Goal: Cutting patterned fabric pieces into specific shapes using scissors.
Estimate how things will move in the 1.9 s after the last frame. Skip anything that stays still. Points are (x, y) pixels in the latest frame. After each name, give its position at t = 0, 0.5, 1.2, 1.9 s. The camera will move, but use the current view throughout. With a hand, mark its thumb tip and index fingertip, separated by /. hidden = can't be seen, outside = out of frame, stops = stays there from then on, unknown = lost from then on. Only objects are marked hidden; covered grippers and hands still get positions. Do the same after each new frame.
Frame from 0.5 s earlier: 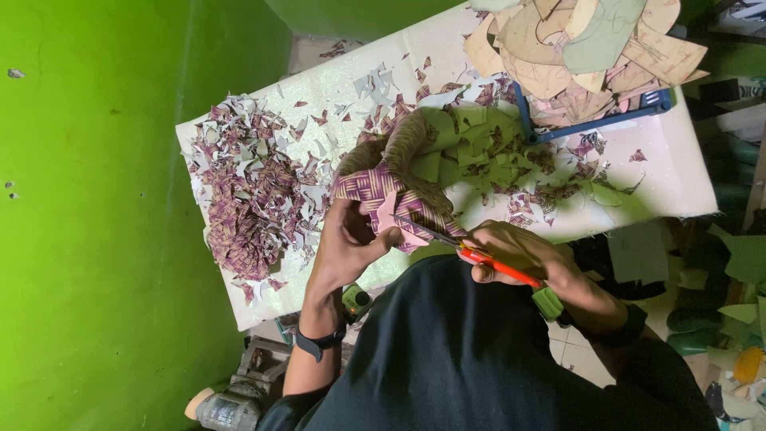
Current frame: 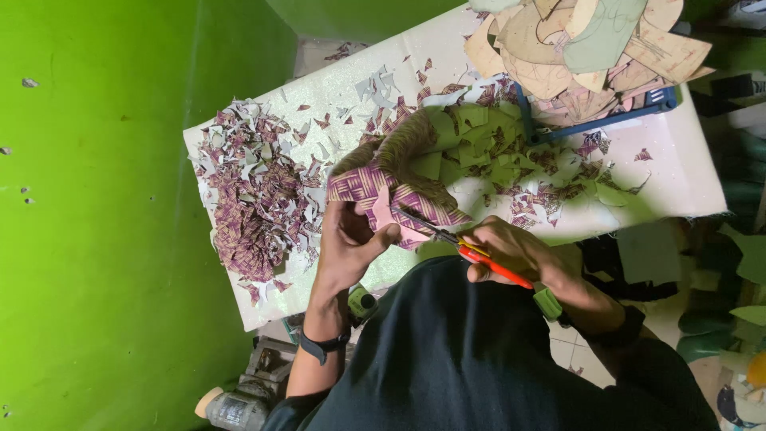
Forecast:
scissors with red and yellow handles: (467, 249) (462, 246) (443, 249) (451, 253)
small pink pattern template: (390, 219) (397, 214) (392, 202) (409, 191)
left hand: (396, 229)/(376, 185) (405, 218)/(380, 186) (401, 212)/(370, 196) (414, 200)/(387, 180)
right hand: (477, 275)/(489, 261) (452, 260)/(454, 247) (448, 267)/(443, 262) (460, 259)/(449, 265)

